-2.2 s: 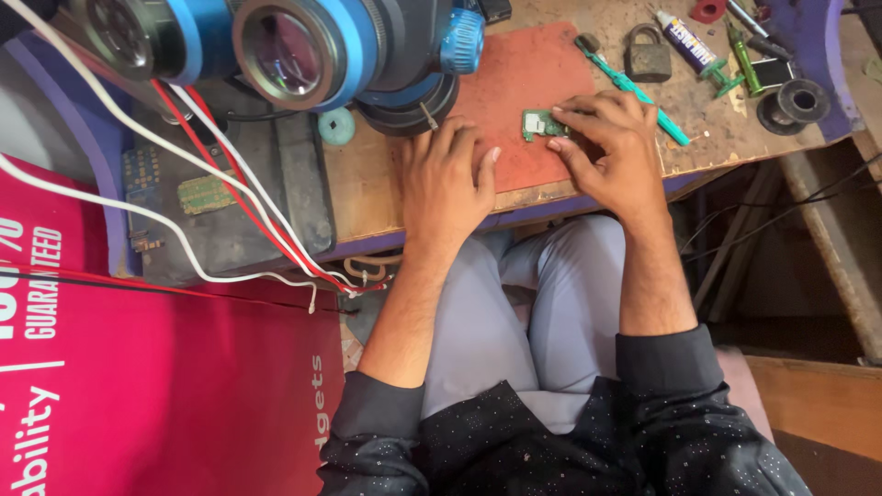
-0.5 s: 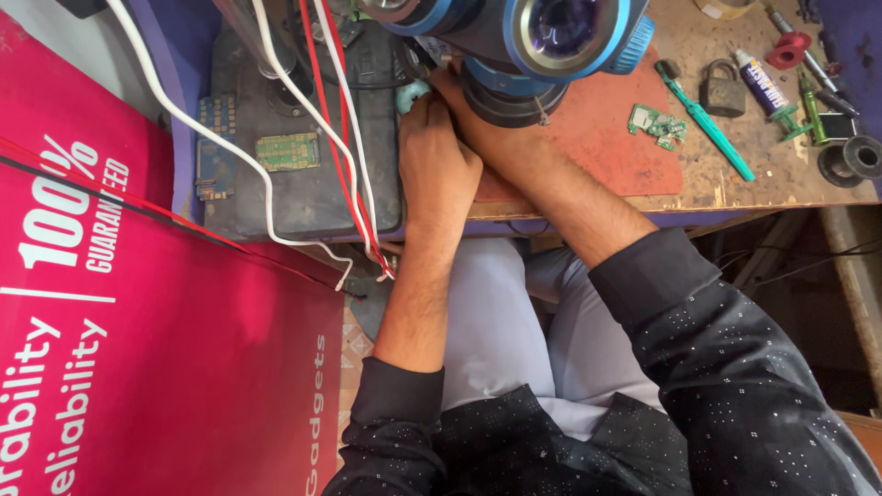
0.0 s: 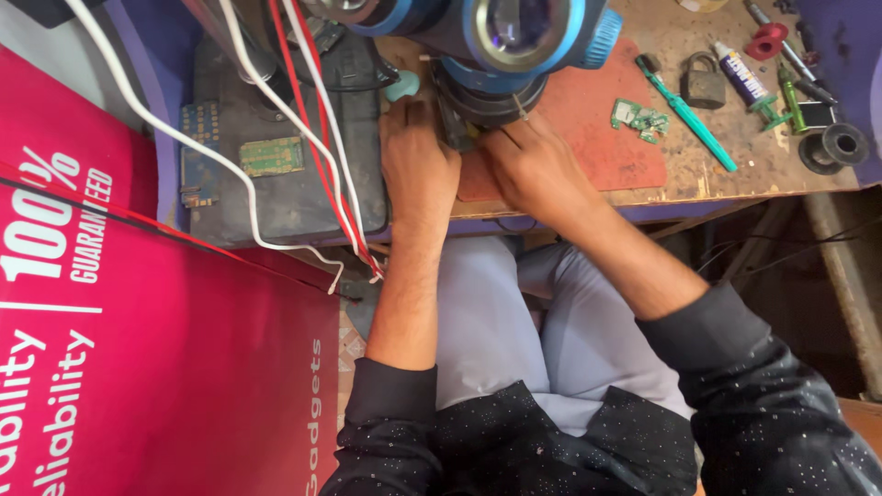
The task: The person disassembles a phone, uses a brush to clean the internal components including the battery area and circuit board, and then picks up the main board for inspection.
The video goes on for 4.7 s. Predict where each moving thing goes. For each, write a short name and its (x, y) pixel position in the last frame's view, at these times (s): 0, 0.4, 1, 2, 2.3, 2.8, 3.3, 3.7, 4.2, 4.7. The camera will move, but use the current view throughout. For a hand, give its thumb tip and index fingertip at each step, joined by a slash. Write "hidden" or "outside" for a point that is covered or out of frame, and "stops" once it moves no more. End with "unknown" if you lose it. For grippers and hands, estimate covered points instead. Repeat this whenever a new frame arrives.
opened phone with exposed battery: (452, 117) (547, 166) (554, 168) (542, 153) stops
black tweezers: (507, 136) (542, 176) (583, 170) (632, 144) (593, 118) (585, 115) (602, 126) (618, 191) (623, 239) (592, 129)
left hand: (436, 134)/(427, 98) (491, 133)/(479, 128) (557, 173)/(534, 148) (542, 169)/(537, 119) (546, 168)/(541, 112) (544, 167)/(538, 111) (540, 167)/(536, 115) (536, 166)/(529, 110) (537, 168)/(528, 108) (539, 167)/(532, 116)
right hand: (495, 153)/(486, 140) (567, 238)/(561, 219) (591, 200)/(594, 174) (617, 140)/(623, 133) (573, 105)/(567, 95) (564, 105)/(558, 94) (590, 118)/(587, 121) (603, 180)/(601, 180) (607, 227)/(606, 215) (582, 119)/(579, 114)

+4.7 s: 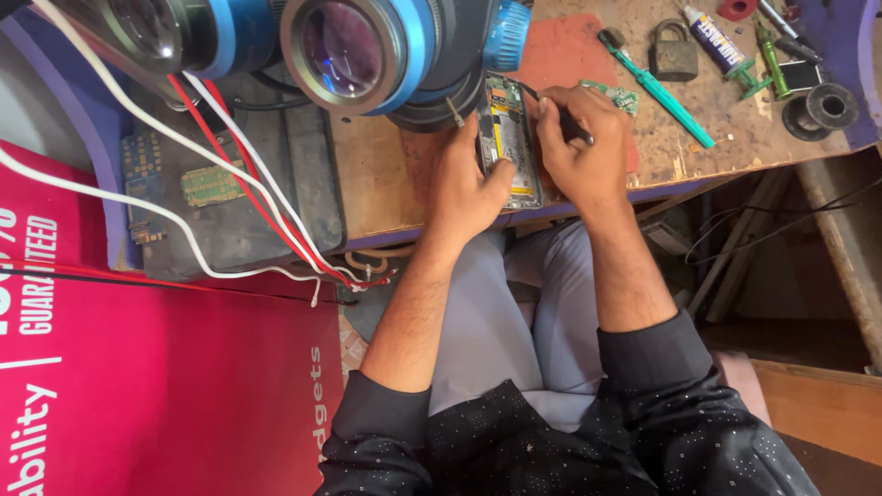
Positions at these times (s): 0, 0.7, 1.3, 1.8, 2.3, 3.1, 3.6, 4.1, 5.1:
opened phone with exposed battery: (509, 143) (503, 140) (508, 144) (513, 141) (513, 138) (526, 127) (519, 132) (527, 144) (521, 136)
black tweezers: (558, 113) (527, 129) (538, 112) (570, 103) (586, 163) (608, 205) (616, 189) (622, 183) (627, 211)
left hand: (506, 159)/(494, 104) (503, 155)/(501, 109) (506, 159)/(495, 97) (510, 157)/(494, 100) (508, 153)/(496, 97) (526, 139)/(503, 109) (537, 160)/(502, 108) (564, 180)/(524, 96) (554, 181)/(551, 111)
right hand: (546, 104)/(543, 98) (506, 122)/(500, 106) (517, 103)/(513, 87) (561, 95)/(557, 92) (574, 155)/(569, 152) (595, 198)/(597, 182) (605, 178)/(604, 163) (610, 177)/(612, 161) (609, 209)/(610, 191)

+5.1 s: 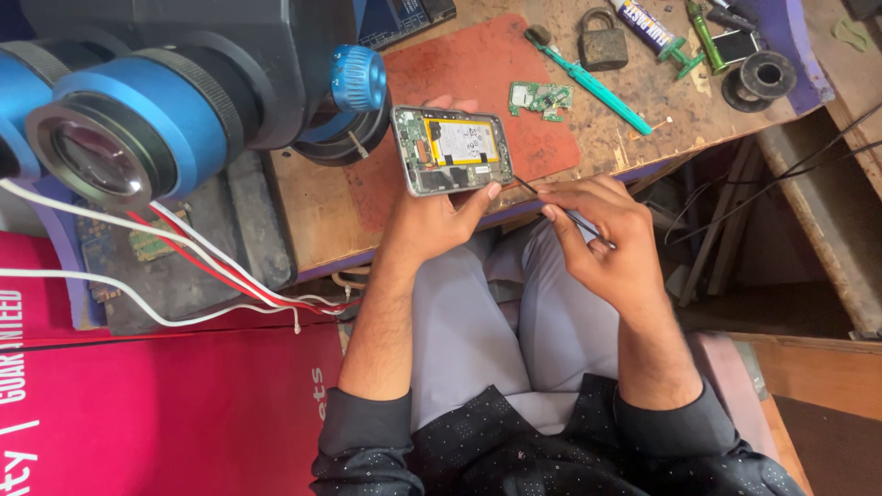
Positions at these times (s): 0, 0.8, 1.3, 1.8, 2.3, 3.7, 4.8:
black tweezers: (565, 212) (551, 158) (559, 172) (561, 200) (541, 166) (523, 241) (549, 224)
left hand: (496, 189)/(475, 123) (497, 191)/(481, 130) (496, 192)/(478, 129) (499, 193)/(460, 114) (496, 195)/(479, 127) (503, 193)/(465, 111) (493, 194)/(467, 113)
right hand: (548, 212)/(544, 195) (519, 150)/(513, 136) (543, 168)/(540, 156) (545, 195)/(543, 182) (511, 157)/(508, 142) (497, 245)/(491, 226) (524, 227)/(517, 213)

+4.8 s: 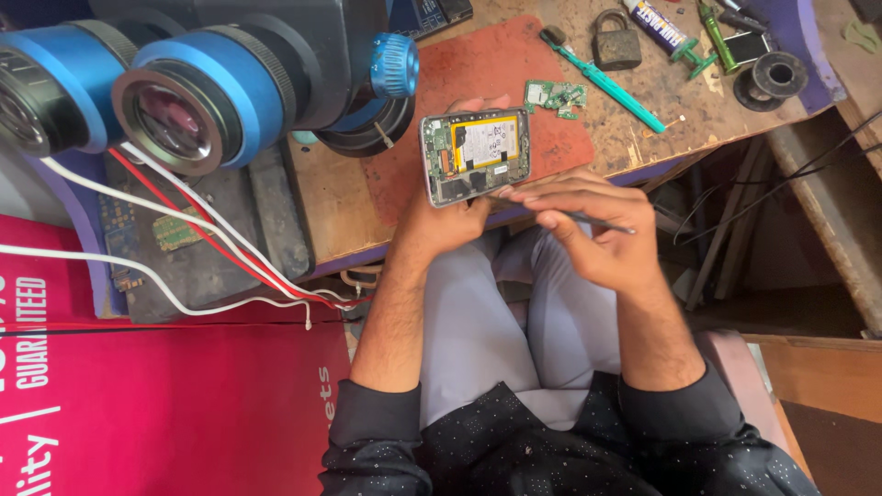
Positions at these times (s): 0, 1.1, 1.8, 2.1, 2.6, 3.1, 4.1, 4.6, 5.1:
black tweezers: (562, 212) (595, 197) (563, 153) (570, 180) (578, 199) (566, 154) (578, 202) (578, 204) (565, 158)
right hand: (537, 215)/(530, 201) (579, 190)/(572, 181) (546, 150)/(544, 135) (556, 178)/(554, 158) (562, 193)/(559, 177) (549, 153)/(549, 133) (562, 196)/(560, 181) (562, 198)/(561, 185) (545, 150)/(546, 132)

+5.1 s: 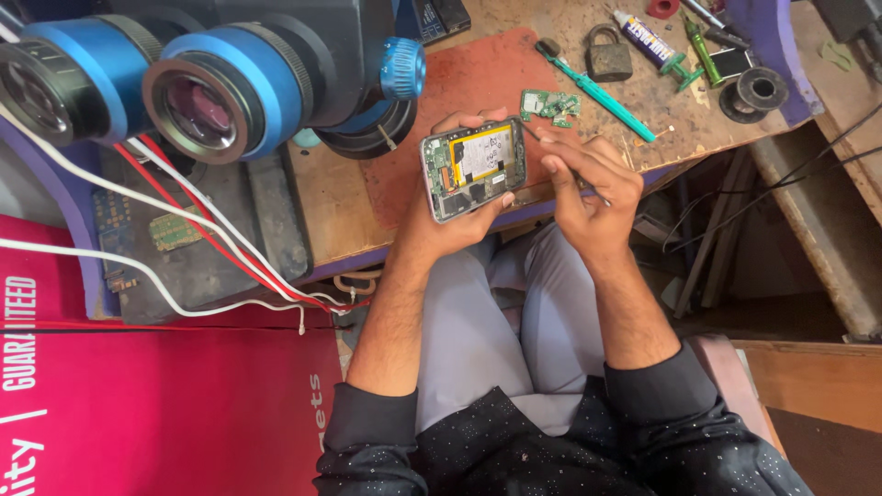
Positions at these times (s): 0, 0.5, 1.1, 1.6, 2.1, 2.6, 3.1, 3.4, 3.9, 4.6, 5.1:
black tweezers: (566, 164) (520, 194) (518, 239) (542, 228) (586, 197) (582, 194) (561, 160) (533, 171) (505, 243) (642, 44) (630, 70)
teal toothbrush: (595, 91) (595, 91) (595, 91) (595, 91) (595, 91) (595, 91) (595, 91) (595, 91) (595, 91) (588, 82) (613, 81)
left hand: (513, 199)/(481, 122) (515, 190)/(485, 116) (518, 200)/(486, 122) (516, 198)/(492, 123) (514, 196)/(491, 121) (514, 197)/(491, 123) (513, 199)/(486, 120) (514, 196)/(483, 117) (515, 195)/(480, 116) (478, 172)/(454, 110) (471, 156)/(445, 102)
right hand: (547, 156)/(548, 139) (487, 182)/(485, 161) (497, 248)/(488, 228) (525, 236)/(517, 218) (569, 199)/(564, 182) (566, 191)/(563, 178) (548, 156)/(549, 140) (520, 164)/(516, 149) (494, 248)/(485, 229) (616, 104)/(629, 83) (624, 113)/(632, 77)

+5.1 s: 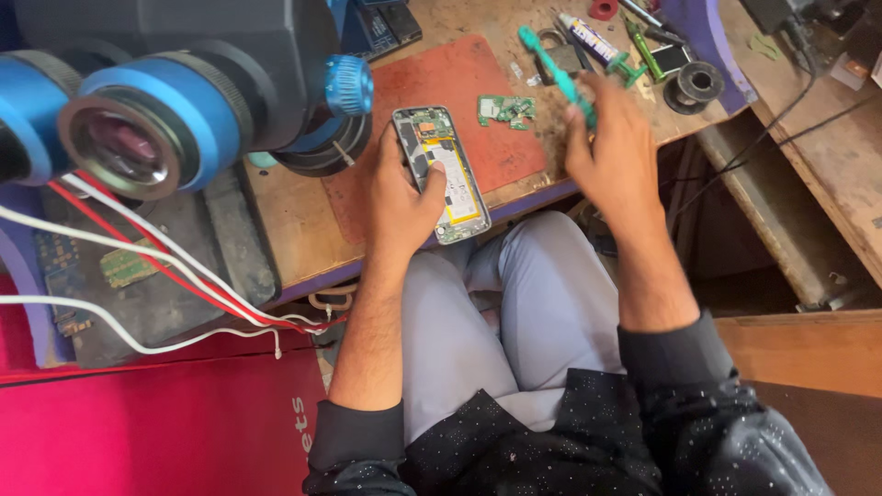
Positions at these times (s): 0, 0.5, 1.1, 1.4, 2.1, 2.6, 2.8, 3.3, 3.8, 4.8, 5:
teal toothbrush: (565, 85) (451, 151) (449, 155) (454, 152) (462, 146) (463, 148) (465, 150) (461, 166) (451, 163) (449, 144) (460, 178)
left hand: (439, 168)/(407, 118) (436, 168)/(417, 122) (437, 166)/(421, 125) (438, 165)/(424, 126) (439, 165)/(430, 127) (440, 166)/(426, 125) (440, 166)/(426, 127) (441, 167)/(430, 129) (439, 169)/(428, 132) (443, 169)/(435, 136) (443, 169)/(435, 137)
right hand: (580, 114)/(584, 80) (475, 187)/(463, 149) (478, 190)/(465, 153) (477, 193)/(465, 153) (488, 184)/(475, 153) (491, 183)/(477, 148) (491, 187)/(477, 152) (481, 208)/(467, 168) (473, 212)/(459, 170) (470, 187)/(453, 148) (477, 227)/(464, 185)

